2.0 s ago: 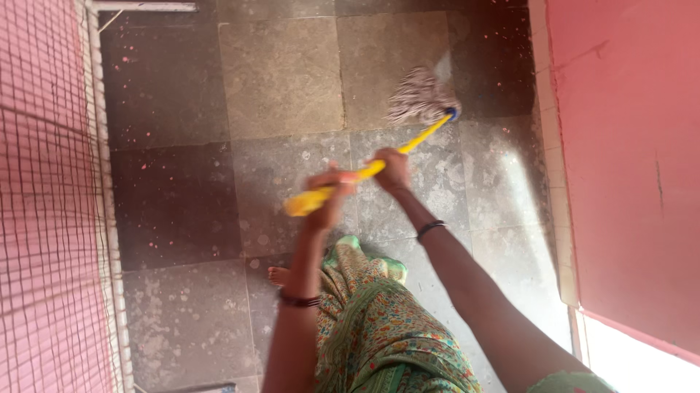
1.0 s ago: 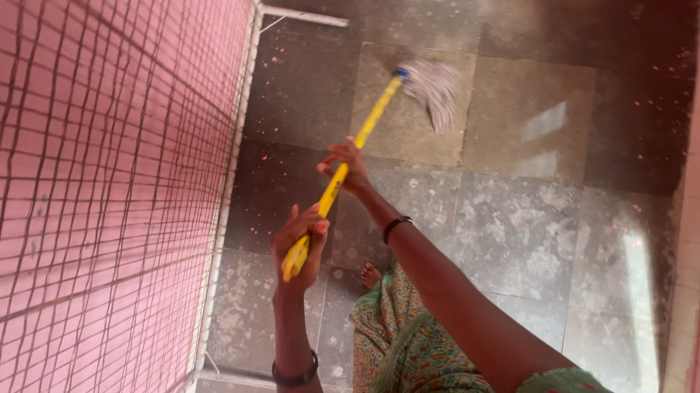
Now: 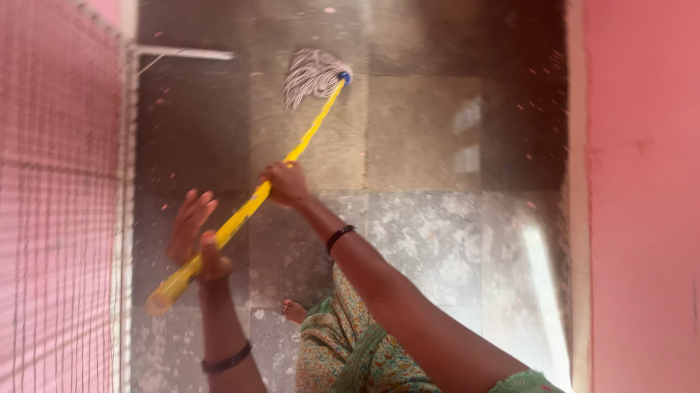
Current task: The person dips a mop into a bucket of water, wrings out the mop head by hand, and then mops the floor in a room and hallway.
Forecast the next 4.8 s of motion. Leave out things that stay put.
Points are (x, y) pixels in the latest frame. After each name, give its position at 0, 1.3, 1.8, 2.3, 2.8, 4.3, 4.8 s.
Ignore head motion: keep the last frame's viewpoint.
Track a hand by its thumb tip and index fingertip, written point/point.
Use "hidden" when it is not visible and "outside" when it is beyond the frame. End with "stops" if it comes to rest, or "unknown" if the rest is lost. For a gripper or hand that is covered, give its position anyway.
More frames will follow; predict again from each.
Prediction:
yellow-handled string mop: (292, 157) (313, 69) (207, 72) (316, 31) (469, 20) outside outside
left hand: (205, 232)/(212, 203) (225, 99)/(238, 106) (201, 125)/(201, 129) (308, 66)/(309, 72) (447, 41)/(446, 40) outside outside
right hand: (260, 193)/(265, 186) (274, 97)/(277, 92) (204, 138)/(210, 133) (301, 93)/(301, 89) (428, 67)/(432, 61) (169, 51)/(175, 46) outside

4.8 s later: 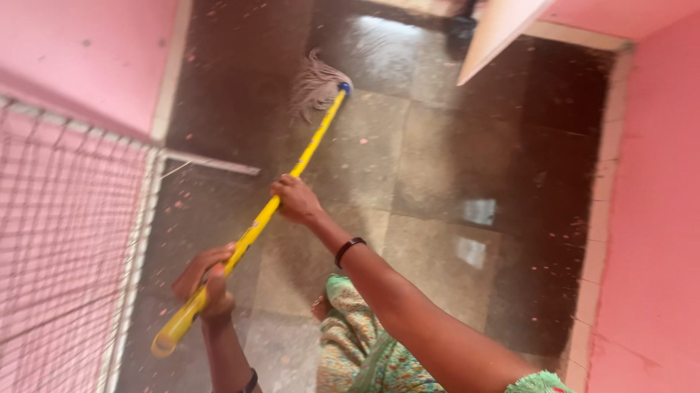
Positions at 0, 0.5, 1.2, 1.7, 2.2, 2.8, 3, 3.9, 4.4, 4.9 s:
yellow-handled string mop: (297, 170) (445, 161) (280, 94) (139, 99) (149, 94) (220, 57) (259, 67) (383, 129) (247, 77) (171, 149)
left hand: (217, 263)/(227, 254) (382, 202)/(384, 195) (185, 142)/(190, 148) (85, 168)/(98, 179) (119, 178)/(135, 191) (198, 122)/(200, 136) (223, 129)/(225, 141) (308, 146)/(313, 149) (199, 144)/(195, 151) (170, 205)/(170, 217)
right hand: (280, 203)/(276, 196) (410, 184)/(413, 174) (252, 125)/(260, 122) (152, 163)/(158, 154) (154, 153)/(163, 151) (223, 107)/(229, 101) (251, 109)/(259, 104) (353, 137)/(361, 145) (246, 105)/(247, 106) (189, 193)/(189, 190)

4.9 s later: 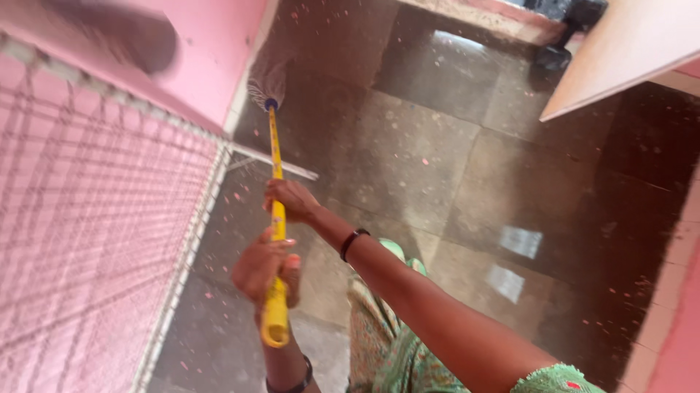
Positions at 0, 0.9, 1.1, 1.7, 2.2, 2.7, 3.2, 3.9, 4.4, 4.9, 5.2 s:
yellow-handled string mop: (278, 174) (562, 262) (581, 293) (403, 320) (297, 361) outside outside (621, 361) (535, 278) (537, 262) (614, 228)
left hand: (298, 251)/(291, 258) (538, 332)/(534, 313) (545, 339)/(550, 326) outside outside outside outside (581, 391)/(568, 392) outside (514, 381)/(506, 364) (594, 301)/(588, 296)
right hand: (273, 208)/(274, 205) (492, 251)/(500, 256) (519, 270)/(528, 276) (351, 298)/(364, 298) (264, 352)/(277, 344) outside (512, 383)/(519, 385) (532, 312)/(547, 319) (452, 274)/(464, 272) (469, 281)/(467, 279) (544, 242)/(544, 238)

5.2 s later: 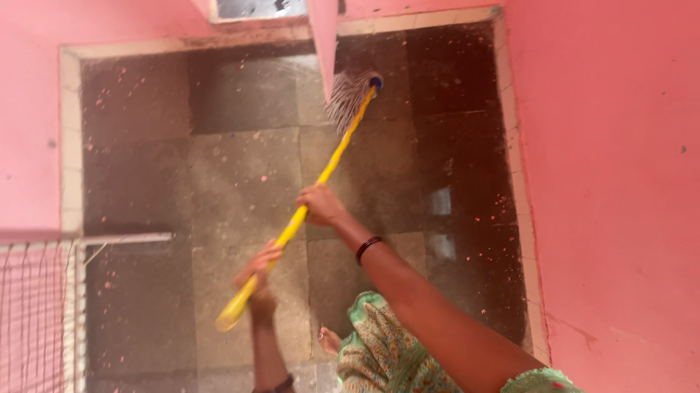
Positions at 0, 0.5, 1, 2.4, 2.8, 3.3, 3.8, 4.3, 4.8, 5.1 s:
yellow-handled string mop: (323, 179) (419, 140) (385, 236) (341, 170) (328, 232) (410, 352) outside outside outside outside
left hand: (261, 261)/(277, 255) (374, 188)/(377, 193) (290, 237)/(302, 248) (293, 242)/(286, 256) (249, 319)/(241, 322) outside outside outside outside outside
right hand: (306, 212)/(303, 208) (382, 160)/(392, 161) (349, 234)/(351, 232) (312, 194)/(320, 192) (300, 233)/(306, 236) (361, 312)/(364, 312) (390, 390)/outside (288, 392)/outside outside outside

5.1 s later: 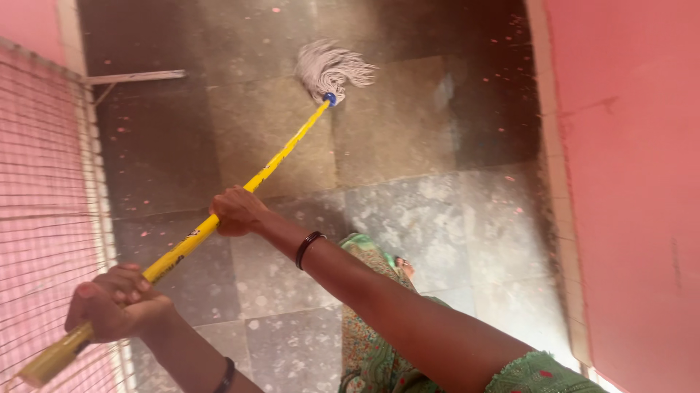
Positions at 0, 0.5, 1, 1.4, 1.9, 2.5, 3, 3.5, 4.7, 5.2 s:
yellow-handled string mop: (253, 184) (412, 181) (499, 214) (377, 231) (199, 270) (194, 320) (331, 279) (357, 242) (66, 311) (184, 314)
left hand: (85, 288)/(120, 306) (300, 200)/(301, 210) (443, 216)/(434, 230) (268, 261)/(273, 278) outside outside (192, 362)/(200, 356) (270, 282)/(282, 283) outside outside
right hand: (223, 221)/(224, 221) (357, 195)/(358, 195) (442, 208)/(449, 210) (334, 225)/(341, 228) (186, 289)/(193, 284) (172, 348)/(166, 344) (290, 276)/(290, 274) (330, 234)/(338, 232) (116, 326)/(122, 316) (195, 323)/(196, 320)

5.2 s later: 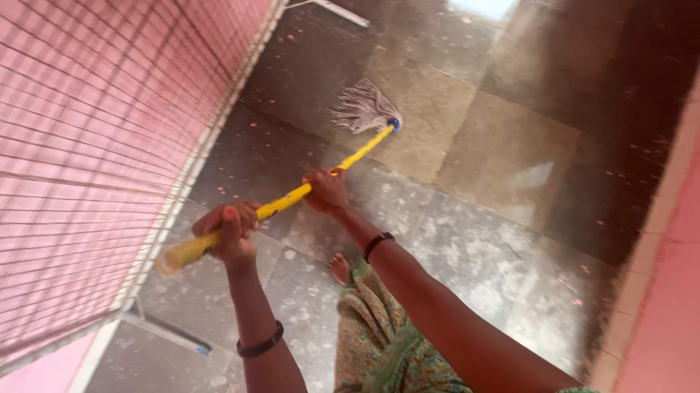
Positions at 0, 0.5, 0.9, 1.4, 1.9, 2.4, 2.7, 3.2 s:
yellow-handled string mop: (342, 166) (443, 195) (354, 145) (220, 70) (194, 89) (213, 181) (251, 214) (331, 233)
left hand: (229, 211)/(243, 227) (370, 192)/(370, 200) (257, 118)/(266, 134) (99, 95)/(123, 117) (150, 132)/(151, 150) (178, 240)/(186, 258) (184, 303)/(202, 301) (187, 277)/(200, 291)
right hand: (306, 194)/(308, 193) (404, 201)/(411, 194) (314, 148)/(330, 157) (197, 111)/(211, 114) (194, 139)/(209, 139) (209, 218)/(217, 213) (234, 246)/(239, 243) (278, 245)/(282, 246)

